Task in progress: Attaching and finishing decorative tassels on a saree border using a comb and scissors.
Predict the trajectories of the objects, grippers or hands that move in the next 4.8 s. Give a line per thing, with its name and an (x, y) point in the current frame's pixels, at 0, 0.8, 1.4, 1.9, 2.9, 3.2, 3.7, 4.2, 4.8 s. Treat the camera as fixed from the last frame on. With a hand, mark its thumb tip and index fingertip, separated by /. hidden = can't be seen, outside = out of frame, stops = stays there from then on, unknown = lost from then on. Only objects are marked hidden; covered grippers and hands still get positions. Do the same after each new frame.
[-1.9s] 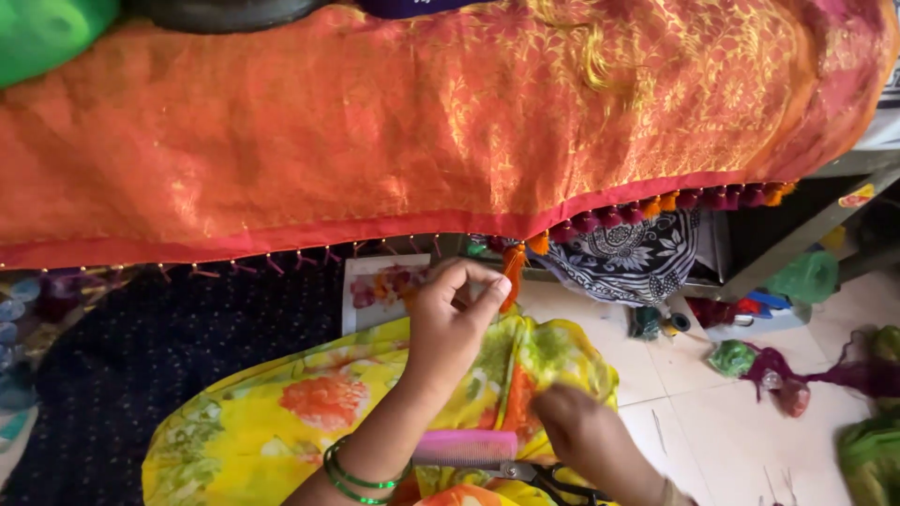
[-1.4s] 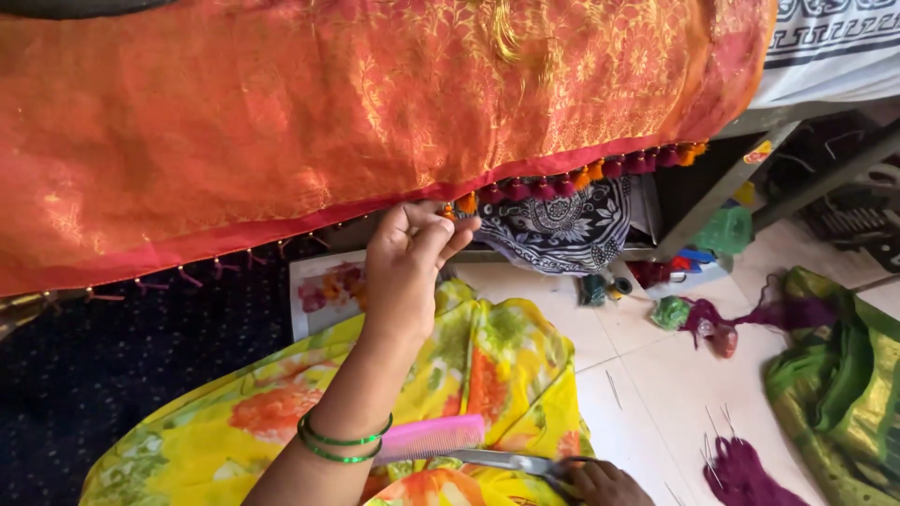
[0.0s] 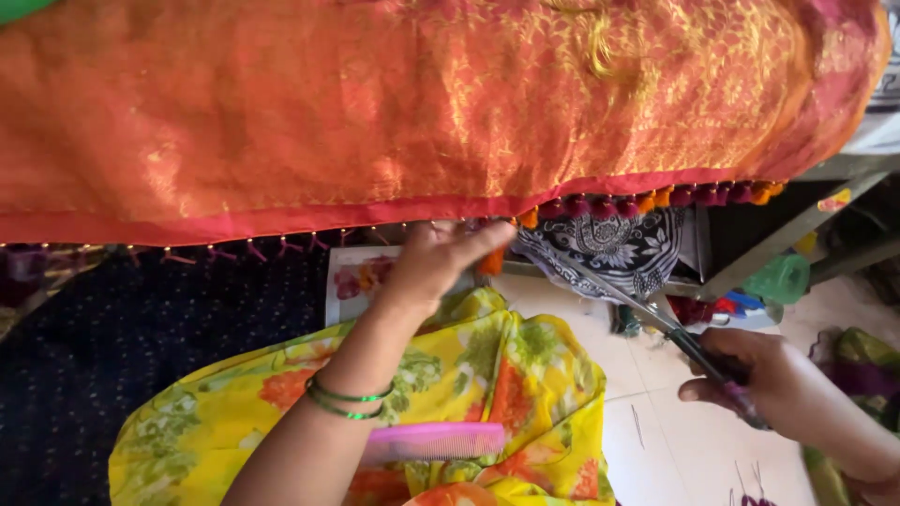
black-handled scissors: (667, 327) (624, 279) (588, 266) (583, 393) (502, 432) stops
orange tassel thread bundle: (492, 260) (495, 264) (498, 271) (459, 288) (394, 316) hidden hidden hidden (516, 330)
left hand: (501, 230)/(498, 199) (500, 250)/(513, 255) (501, 252)/(514, 257) (440, 348)/(448, 358) (360, 328)/(369, 323) (359, 317)/(351, 322) (457, 357)/(453, 333) (461, 368)/(457, 329) (415, 301)/(405, 284)
right hand: (678, 398)/(705, 375) (648, 342)/(667, 304) (604, 331)/(632, 283) (623, 446)/(618, 406) (439, 299)/(423, 288) (467, 257)/(469, 252) (445, 330)/(447, 323) (483, 338)/(481, 328) (592, 297)/(591, 293)

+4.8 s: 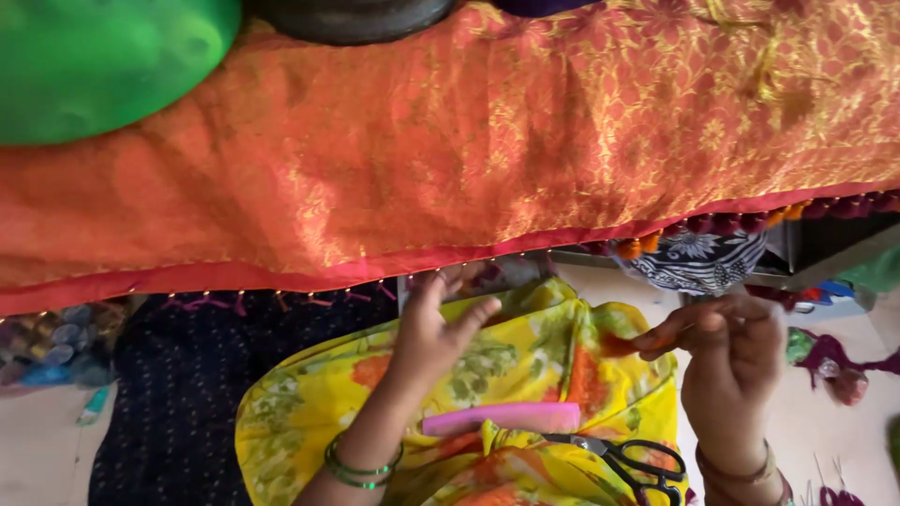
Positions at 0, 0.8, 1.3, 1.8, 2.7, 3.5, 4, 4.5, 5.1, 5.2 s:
orange tassel thread bundle: (616, 346) (521, 325) hidden hidden hidden hidden (501, 345) (499, 335) (535, 290) (531, 310)
left hand: (499, 308)/(485, 289) (492, 301)/(491, 296) (493, 321)/(490, 316) (495, 327)/(493, 322) (495, 325)/(490, 319) (531, 307)/(540, 305) (512, 296)/(534, 296) (492, 273)/(512, 280) (507, 320)/(519, 336) (493, 342)/(500, 354)
right hand: (713, 315)/(709, 310) (546, 317)/(541, 306) (539, 302)/(522, 289) (548, 307)/(521, 288) (538, 329)/(521, 322) (560, 306)/(563, 301) (574, 303)/(575, 296) (533, 302)/(537, 310) (603, 241)/(620, 232) (604, 251)/(621, 242)

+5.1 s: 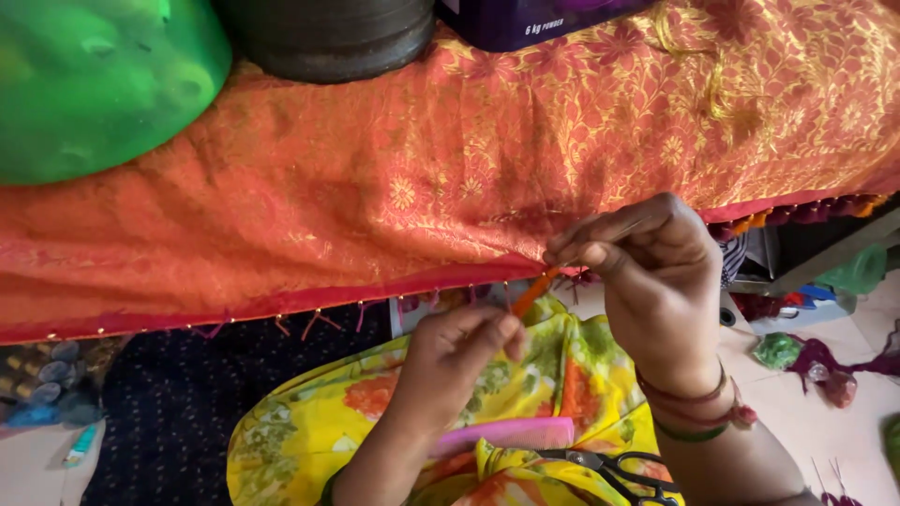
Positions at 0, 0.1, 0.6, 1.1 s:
orange tassel thread bundle: (530, 295) (527, 315) (520, 339) (504, 348)
left hand: (505, 325)/(517, 341) (493, 347)/(500, 359) (517, 310)/(525, 284) (522, 336)/(529, 310)
right hand: (592, 246)/(608, 238) (594, 256)/(609, 246) (571, 281)/(582, 271) (566, 293)/(575, 282)

